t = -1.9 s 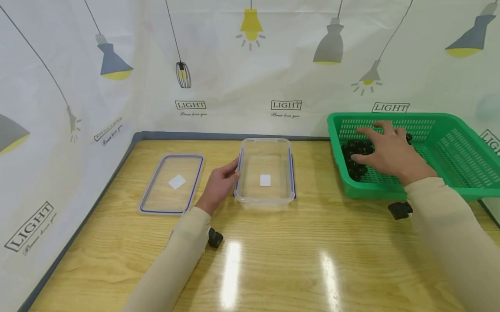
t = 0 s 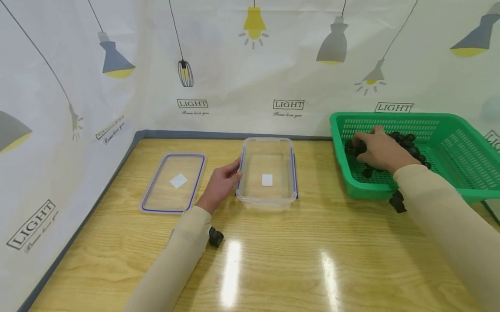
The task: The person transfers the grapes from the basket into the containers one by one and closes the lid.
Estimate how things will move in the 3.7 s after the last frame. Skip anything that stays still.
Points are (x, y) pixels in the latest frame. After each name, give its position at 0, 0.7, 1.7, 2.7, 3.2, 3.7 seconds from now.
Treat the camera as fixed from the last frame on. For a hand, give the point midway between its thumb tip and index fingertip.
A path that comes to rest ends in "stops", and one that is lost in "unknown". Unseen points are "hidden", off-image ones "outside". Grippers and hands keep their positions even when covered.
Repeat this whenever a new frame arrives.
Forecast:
bunch of dark grapes: (361, 152) (308, 121) (264, 155) (263, 157) stops
right hand: (350, 150) (306, 126) (264, 164) (259, 167) (266, 164) (264, 162)

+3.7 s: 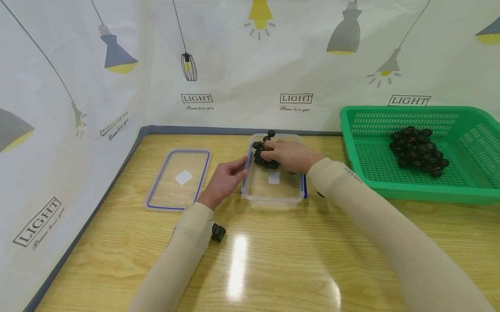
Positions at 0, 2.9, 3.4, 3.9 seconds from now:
bunch of dark grapes: (418, 150) (411, 156) (431, 130) (374, 98)
right hand: (270, 159) (390, 148) (408, 117) (359, 95)

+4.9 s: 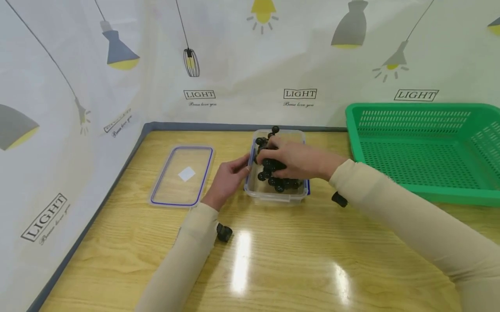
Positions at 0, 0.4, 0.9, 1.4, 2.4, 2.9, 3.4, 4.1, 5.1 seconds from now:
bunch of dark grapes: (277, 172) (272, 175) (269, 174) (269, 176) (266, 176) (268, 179) (267, 179) (277, 180) (277, 180)
left hand: (252, 159) (252, 159) (251, 159) (251, 159) (251, 160) (251, 160) (251, 159) (224, 145) (160, 160)
right hand: (264, 170) (262, 177) (261, 180) (259, 182) (259, 182) (262, 174) (260, 178) (245, 153) (213, 160)

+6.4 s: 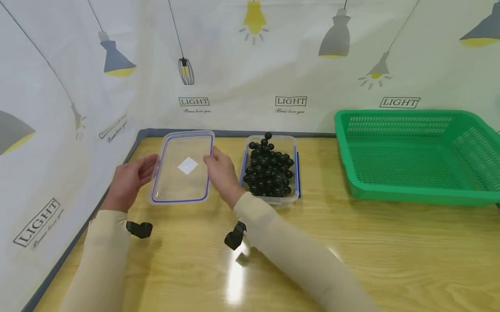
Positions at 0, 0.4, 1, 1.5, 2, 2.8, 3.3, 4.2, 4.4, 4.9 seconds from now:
clear plastic lid with blue rim: (184, 166) (221, 157) (268, 160) (266, 163) (268, 158) (274, 117) (270, 132) (267, 150) (268, 152) (268, 157)
left hand: (158, 155) (191, 144) (239, 141) (238, 146) (240, 142) (233, 119) (233, 130) (239, 145) (241, 148) (243, 150)
right hand: (213, 150) (252, 136) (303, 142) (300, 144) (302, 140) (319, 112) (313, 124) (302, 140) (303, 142) (297, 147)

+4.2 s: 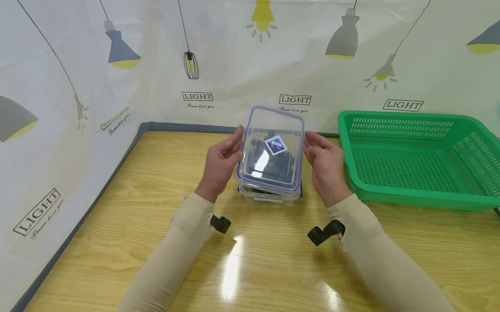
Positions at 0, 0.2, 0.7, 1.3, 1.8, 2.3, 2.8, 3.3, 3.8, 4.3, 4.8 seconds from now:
clear plastic lid with blue rim: (272, 148) (273, 150) (272, 155) (272, 159) (272, 160) stops
left hand: (243, 142) (245, 145) (246, 147) (248, 152) (249, 154) (249, 158) (249, 159) (249, 159) (249, 159) (245, 162) (248, 164)
right hand: (306, 139) (306, 141) (301, 146) (297, 149) (295, 152) (294, 153) (294, 155) (295, 154) (299, 159) stops

